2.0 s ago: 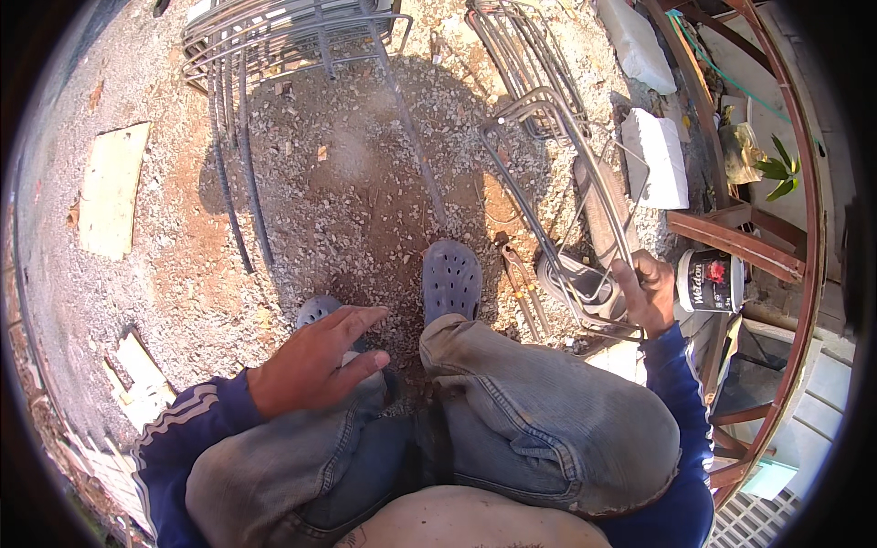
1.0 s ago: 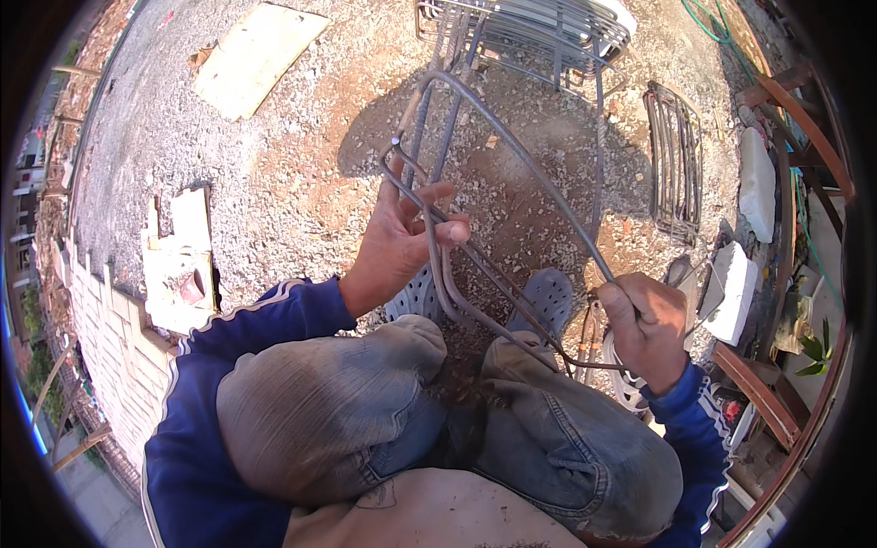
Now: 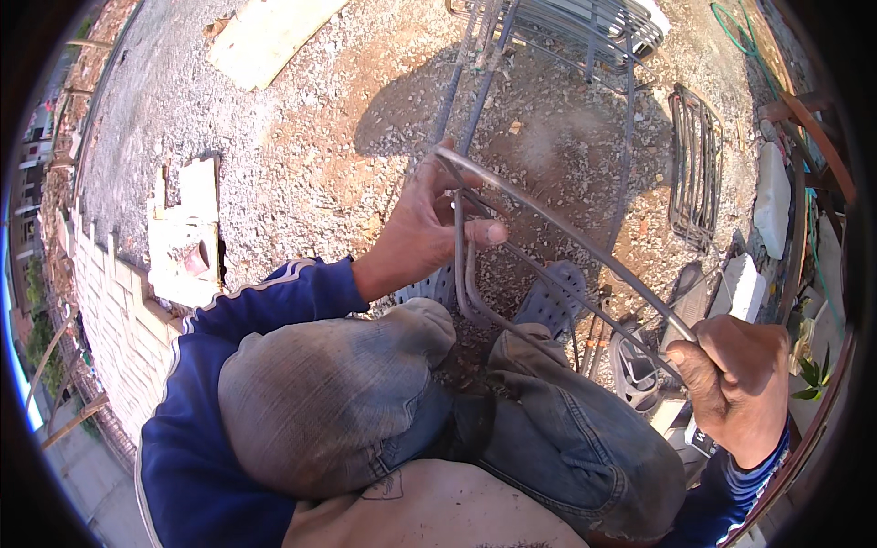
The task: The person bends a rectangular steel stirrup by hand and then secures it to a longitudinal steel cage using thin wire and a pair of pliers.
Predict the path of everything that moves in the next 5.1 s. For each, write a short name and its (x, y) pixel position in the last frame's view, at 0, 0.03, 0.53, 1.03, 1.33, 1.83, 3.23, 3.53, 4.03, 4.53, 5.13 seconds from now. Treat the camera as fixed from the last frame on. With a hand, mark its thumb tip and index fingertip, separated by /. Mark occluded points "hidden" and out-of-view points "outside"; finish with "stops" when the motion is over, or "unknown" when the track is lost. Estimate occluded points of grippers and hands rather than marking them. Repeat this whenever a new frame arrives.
rectangular steel stirrup: (565, 263) (565, 263) (633, 270) (551, 237) (572, 201) (794, 251) (511, 124) (569, 33) hidden hidden hidden
rectangular steel stirrup: (500, 288) (501, 288) (479, 272) (459, 292) (463, 286) (407, 254) (398, 262) (413, 258) (508, 186) (541, 55) (531, 25)
left hand: (506, 234)/(452, 147) (505, 232)/(453, 148) (439, 173)/(448, 180) (388, 196)/(400, 205) (375, 196)/(389, 213) (326, 151)/(348, 174) (303, 153)/(326, 174) (326, 154)/(344, 180) (411, 148)/(418, 156) (444, 23)/(432, 27) outside
right hand: (678, 349)/(708, 361) (678, 348)/(706, 360) (707, 378)/(723, 384) (650, 300)/(668, 302) (683, 291)/(689, 297) (799, 263)/(807, 230) (525, 114)/(527, 112) (574, 18)/(583, 1) (610, 221)/(606, 203) (652, 76)/(668, 61) (648, 48)/(637, 73)

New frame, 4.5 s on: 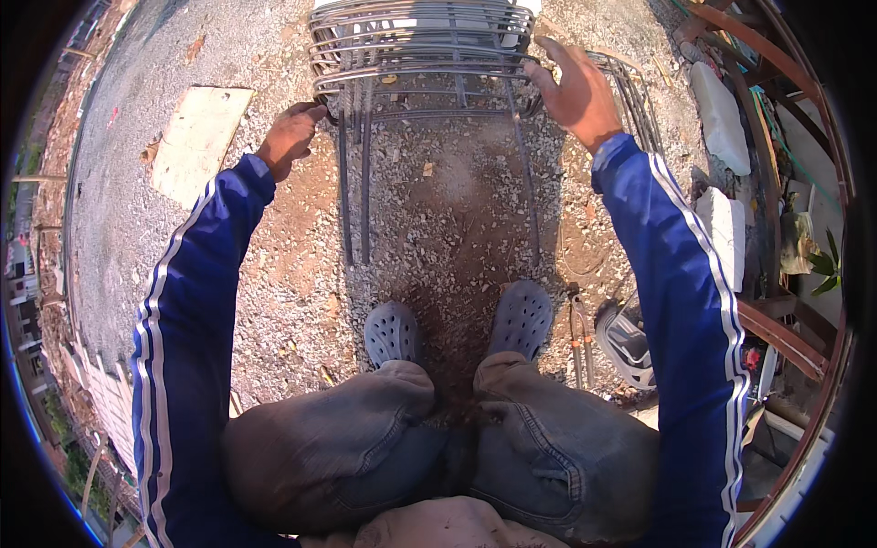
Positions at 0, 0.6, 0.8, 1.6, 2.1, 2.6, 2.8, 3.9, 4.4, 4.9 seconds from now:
rectangular steel stirrup: (428, 93) (414, 64) (432, 64) hidden hidden hidden hidden hidden hidden hidden
bundle of steel stirrups: (633, 103) (633, 103) (633, 103) (659, 125) (750, 172) (785, 171) (736, 178) (701, 223) (692, 231) (697, 239)
rectangular steel stirrup: hidden hidden hidden hidden hidden (652, 229) (631, 251) (619, 288) (619, 299) (601, 292)
rectangular steel stirrup: hidden hidden hidden (609, 134) (626, 178) (543, 151) stops
left hand: (324, 104)/(321, 107) (319, 75)/(309, 56) (302, 43)/(304, 47) (265, 141)/(277, 140) (494, 206)/(491, 100) (618, 295)/(601, 287) (615, 319)/(597, 316) (585, 293)/(563, 294) (598, 248)/(574, 275) (581, 261)/(551, 288)
right hand: (532, 69)/(546, 43) (527, 37)/(532, 65) (580, 40)/(574, 62) (682, 151)/(684, 162) (786, 160)/(770, 174) (821, 162)/(803, 164) (776, 145)/(770, 153) (732, 168)/(733, 183) (730, 195)/(732, 210) (739, 177)/(725, 183)

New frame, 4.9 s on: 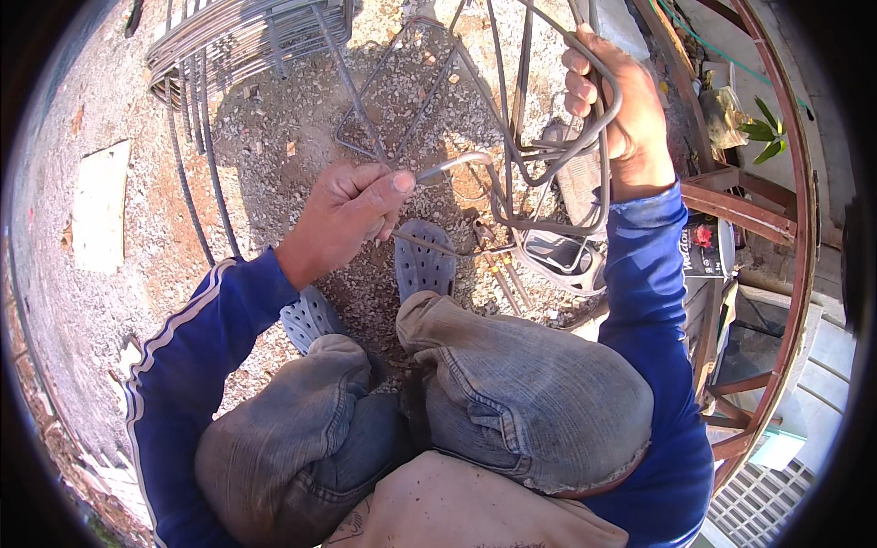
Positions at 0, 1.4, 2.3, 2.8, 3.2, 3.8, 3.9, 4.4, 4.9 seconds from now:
bundle of steel stirrups: (548, 110) (527, 122) (447, 116) stops
rectangular steel stirrup: (445, 205) (320, 213) (352, 300) (357, 287) (362, 296) (347, 307) (346, 306) (289, 189) (274, 66)
left hand: (405, 182)/(388, 221) (175, 253)/(195, 283) (230, 305)/(232, 294) (244, 308)/(250, 309) (248, 309)/(264, 308) (245, 299)/(251, 308) (250, 300)/(257, 308) (181, 224)/(204, 249) (158, 109)/(158, 102)
right hand: (589, 31)/(572, 43) (538, 134)/(558, 114) (424, 212)/(432, 222) (432, 194)/(426, 195) (446, 230)/(435, 231) (424, 240)/(417, 233) (425, 245)/(420, 241) (401, 123)/(390, 138) (379, 12)/(384, 3)

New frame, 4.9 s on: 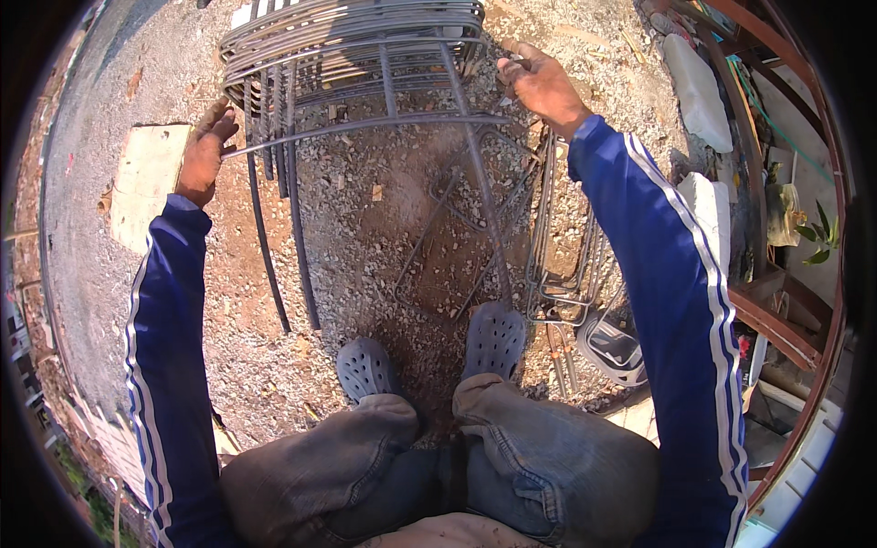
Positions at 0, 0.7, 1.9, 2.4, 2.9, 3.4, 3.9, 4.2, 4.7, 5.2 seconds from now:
rectangular steel stirrup: (367, 89) (368, 145) (460, 304) (530, 337) (419, 297) (345, 202) (354, 99) (354, 99) (354, 99) hidden
rectangular steel stirrup: (493, 178) (493, 178) (493, 178) (493, 178) (493, 178) (493, 178) (493, 178) (486, 147) (535, 164) (744, 186)
left hand: (228, 113)/(227, 101) (233, 169)/(244, 156) (347, 298)/(371, 253) (585, 338)/(582, 321) (334, 374)/(349, 368) (222, 245)/(231, 229) (229, 202)/(220, 189) (256, 266)/(256, 254) (223, 239)/(224, 224) (206, 258)/(210, 223)
right hand: (500, 64)/(503, 51) (498, 129)/(497, 120) (579, 266)/(582, 279) (519, 371)/(514, 352) (530, 235)/(532, 190) (475, 152)/(480, 151) (517, 160)/(523, 146) (467, 228)/(480, 212) (502, 245)/(508, 233) (819, 231)/(790, 251)

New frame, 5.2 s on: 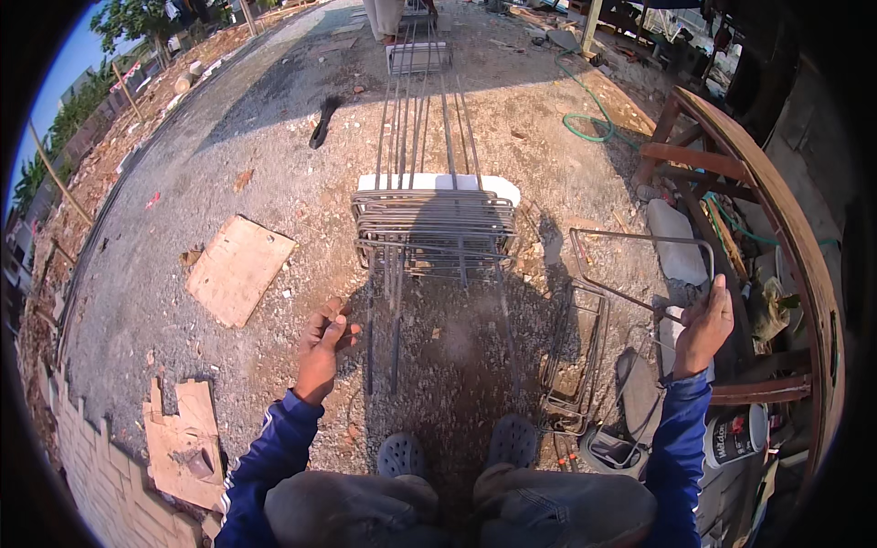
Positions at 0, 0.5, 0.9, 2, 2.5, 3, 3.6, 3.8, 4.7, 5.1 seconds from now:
rectangular steel stirrup: (641, 277) (491, 336) (453, 410) (409, 432) (420, 373) (431, 261) hidden hidden hidden hidden
rectangular steel stirrup: hidden hidden hidden hidden hidden hidden hidden (583, 349) (597, 326) (626, 339)
left hand: (338, 320)/(339, 305) (351, 303)/(380, 309) (343, 384)/(358, 396) (384, 457)/(409, 469) (357, 398)/(366, 396) (358, 333)/(355, 331) (330, 357)/(339, 359) (309, 339)/(315, 334) (595, 365)/(585, 345) (567, 374)/(555, 371)
right hand: (722, 276)/(705, 303) (627, 300)/(612, 324) (556, 379)/(551, 396) (475, 432)/(489, 432) (484, 345)/(492, 339) (565, 256)/(578, 247) (562, 383)/(565, 389) (580, 384)/(578, 386) (604, 340)/(593, 336) (658, 326)/(652, 324)

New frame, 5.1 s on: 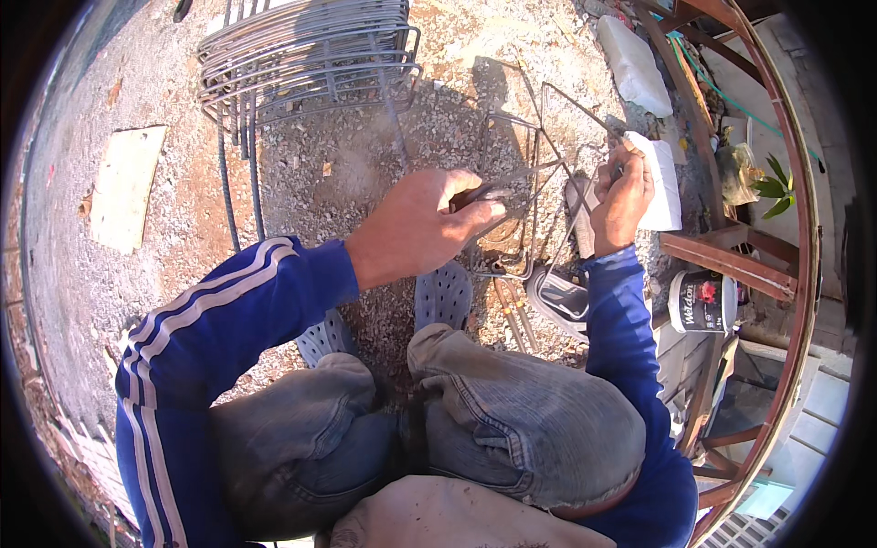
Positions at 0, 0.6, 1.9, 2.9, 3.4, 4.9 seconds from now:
rectangular steel stirrup: (500, 199) (438, 252) (476, 245) (485, 249) (486, 246) (306, 105)
rectangular steel stirrup: (582, 164) (587, 176) (529, 172) (541, 177) (506, 186) (305, 96)
left hand: (495, 216)/(478, 208) (332, 317)/(342, 301) (428, 290)/(453, 274) (431, 313)/(469, 293) (465, 379)/(498, 360) (211, 108)/(224, 118)
right hand: (629, 155)/(620, 150) (652, 178)/(645, 178) (573, 121)/(597, 74) (541, 201)/(553, 165) (460, 164)/(486, 138) (384, 87)/(394, 76)

